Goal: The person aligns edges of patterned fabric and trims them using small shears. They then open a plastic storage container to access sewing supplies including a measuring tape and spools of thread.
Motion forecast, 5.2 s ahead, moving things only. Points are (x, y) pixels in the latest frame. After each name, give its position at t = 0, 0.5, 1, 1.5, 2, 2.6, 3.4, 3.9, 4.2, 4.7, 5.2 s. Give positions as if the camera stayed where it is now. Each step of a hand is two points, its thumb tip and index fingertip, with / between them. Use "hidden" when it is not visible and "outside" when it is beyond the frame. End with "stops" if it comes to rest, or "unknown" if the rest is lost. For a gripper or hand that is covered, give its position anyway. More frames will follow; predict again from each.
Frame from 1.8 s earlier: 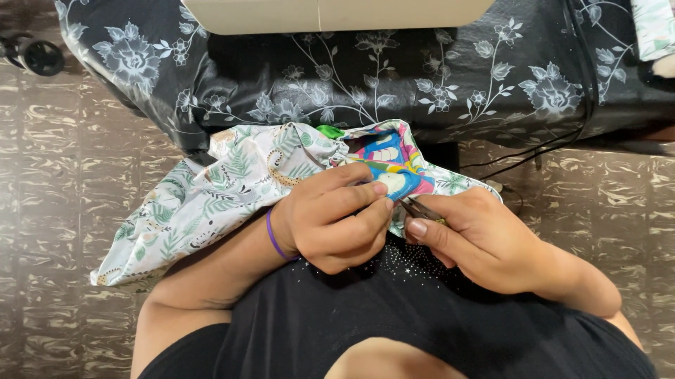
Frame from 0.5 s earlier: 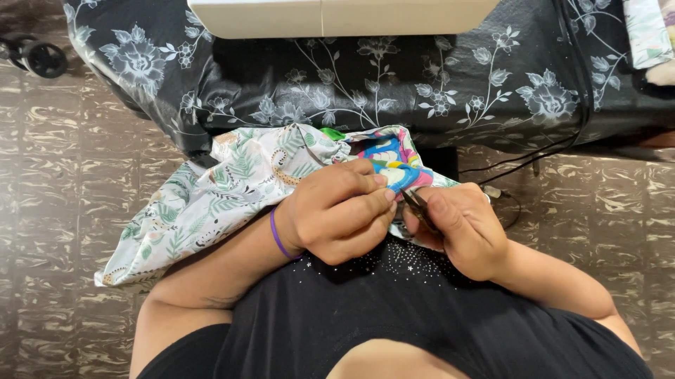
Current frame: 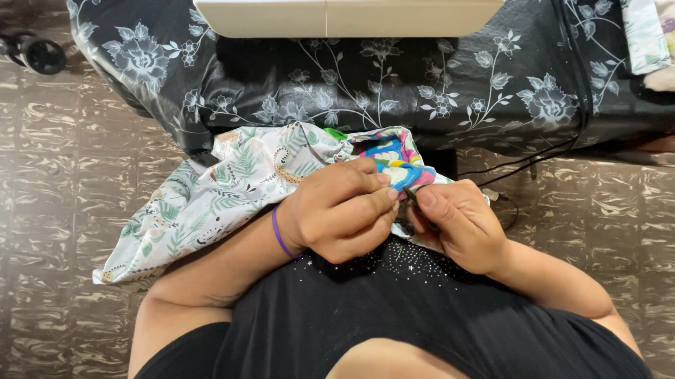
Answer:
small yellow-handled thread snips: (423, 210) (422, 214) (422, 217) (423, 215) (423, 216) (423, 218) (432, 222) (423, 220) (423, 219) (426, 220) (421, 217)
right hand: (423, 187)/(425, 238) (425, 192)/(421, 243) (425, 193)/(423, 244) (429, 193)/(424, 243) (426, 196)/(422, 246) (425, 196)/(424, 247) (435, 198)/(429, 247) (422, 194)/(423, 246) stops

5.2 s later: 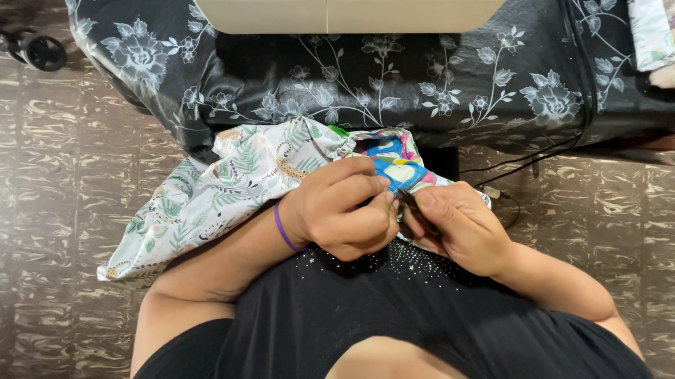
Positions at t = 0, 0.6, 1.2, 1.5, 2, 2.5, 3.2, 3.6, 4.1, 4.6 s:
small yellow-handled thread snips: (422, 215) (429, 218) (432, 219) (432, 219) (435, 219) (433, 218) (433, 219) (435, 218) stops
left hand: (392, 200)/(387, 204) (390, 202)/(385, 203) (391, 200)/(387, 205) (392, 199)/(387, 206) (394, 200)/(386, 207) (392, 200)/(386, 208) (390, 203)/(384, 206) (390, 211)/(385, 213) stops
right hand: (420, 191)/(423, 241) (426, 190)/(425, 240) (431, 190)/(431, 241) (431, 190)/(432, 242) (433, 188)/(433, 243) (431, 189)/(430, 241) (432, 190)/(433, 242) (436, 189)/(438, 243) (423, 208)/(428, 248) (422, 210)/(429, 250)

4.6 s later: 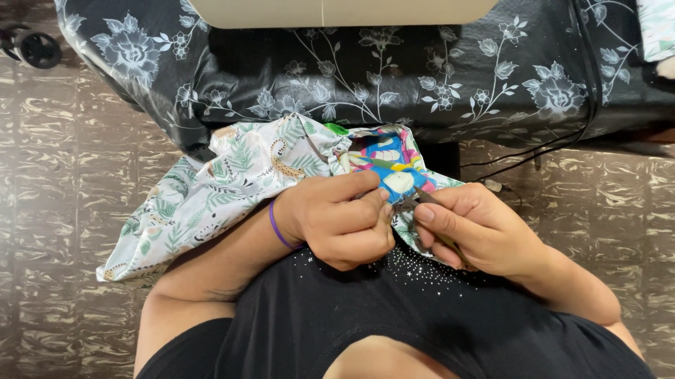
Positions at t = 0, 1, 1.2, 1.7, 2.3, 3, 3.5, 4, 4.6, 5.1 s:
right hand: (419, 209)/(427, 249) (424, 205)/(428, 249) (419, 208)/(428, 253) (418, 208)/(428, 252) (423, 206)/(432, 249) (425, 208)/(442, 250) (428, 205)/(440, 248) (422, 204)/(431, 247) (429, 205)/(440, 248) (430, 205)/(440, 248)

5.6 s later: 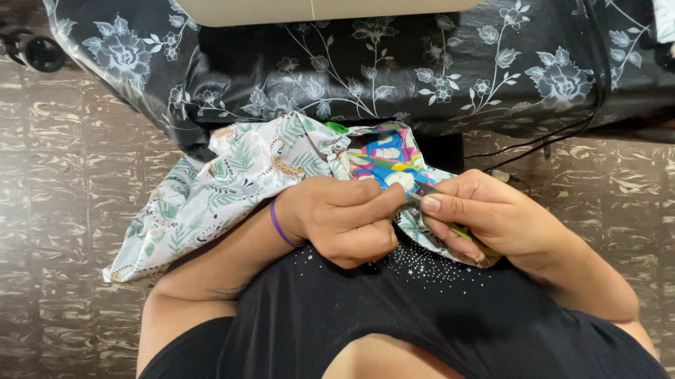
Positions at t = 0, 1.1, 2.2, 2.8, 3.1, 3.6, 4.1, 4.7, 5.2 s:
small yellow-handled thread snips: (451, 219) (433, 214) (445, 217) (438, 218) (438, 217) (444, 219) (430, 204) (438, 200) (436, 202)
left hand: (383, 227)/(372, 228) (383, 198)/(373, 214) (389, 223)/(377, 227) (391, 215)/(376, 225) (392, 216)/(377, 222) (388, 229)/(375, 233) (389, 238)/(373, 239) (383, 243)/(377, 240) (382, 249)/(379, 240)
right hand: (431, 201)/(444, 242) (441, 181)/(429, 239) (440, 183)/(438, 239) (436, 188)/(434, 238) (435, 188)/(437, 239) (443, 187)/(441, 245) (428, 202)/(457, 244) (430, 208)/(466, 245) (429, 211)/(465, 246)

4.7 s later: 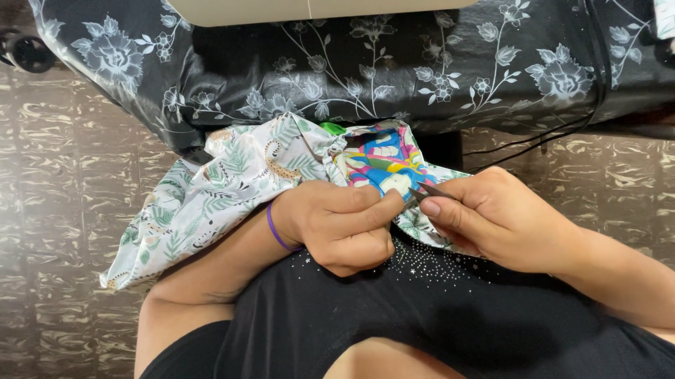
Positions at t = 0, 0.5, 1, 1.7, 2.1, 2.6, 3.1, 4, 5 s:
leaf-patterned fabric piece with colorful lining: (266, 174) (266, 176) (266, 177) (266, 177) (263, 177) (263, 177) (265, 179) (258, 183) (258, 185)
small yellow-handled thread snips: (433, 195) (431, 197) (433, 198) (432, 198) (427, 198) (426, 197) (477, 180) (467, 169) (414, 170)
left hand: (378, 239)/(372, 236) (377, 245)/(374, 236) (380, 244)/(371, 238) (378, 248)/(376, 237) (388, 231)/(370, 234) (383, 224)/(373, 232) (387, 227)/(373, 235) (392, 203)/(403, 169) (379, 147)/(401, 140)
right hand: (425, 203)/(462, 239) (424, 206)/(461, 241) (426, 208)/(464, 241) (424, 208)/(463, 236) (421, 207)/(445, 230) (422, 199)/(441, 235) (458, 174)/(459, 222) (425, 166)/(420, 166) (376, 180)/(420, 159)

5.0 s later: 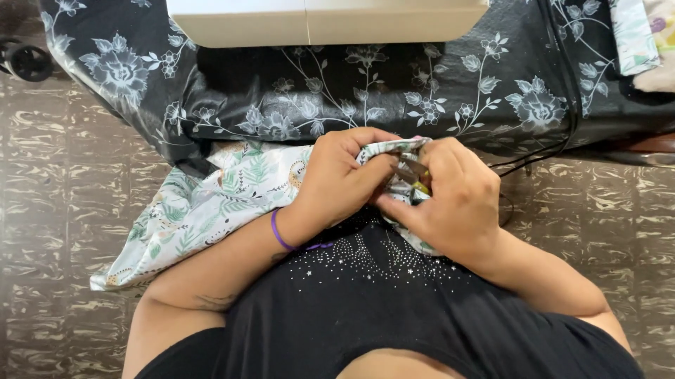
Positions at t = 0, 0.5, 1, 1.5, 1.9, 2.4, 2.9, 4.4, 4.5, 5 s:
leaf-patterned fabric piece with colorful lining: (269, 189) (268, 189) (271, 183) (270, 182) (272, 182) (272, 180) (274, 178) (279, 177) (278, 178) (269, 179)
small yellow-handled thread snips: (418, 179) (469, 130) (446, 120) (455, 165) (457, 159) (465, 143) (469, 134) (462, 119) (460, 117) (450, 157)
left hand: (386, 156)/(406, 151) (381, 155)/(394, 140) (399, 171)/(403, 136) (403, 158)/(396, 131) (402, 162)/(396, 135) (400, 161)/(395, 134) (401, 161)/(402, 132) (402, 157)/(403, 131) (401, 156)/(401, 130) (397, 144)/(395, 117)
right hand: (381, 188)/(424, 169) (421, 155)/(464, 146) (414, 163)/(445, 146) (414, 159)/(427, 150) (422, 151)/(440, 164) (418, 152)/(459, 154) (416, 153)/(456, 145) (415, 139)/(446, 131) (413, 139)/(445, 129) (435, 159)/(437, 124)

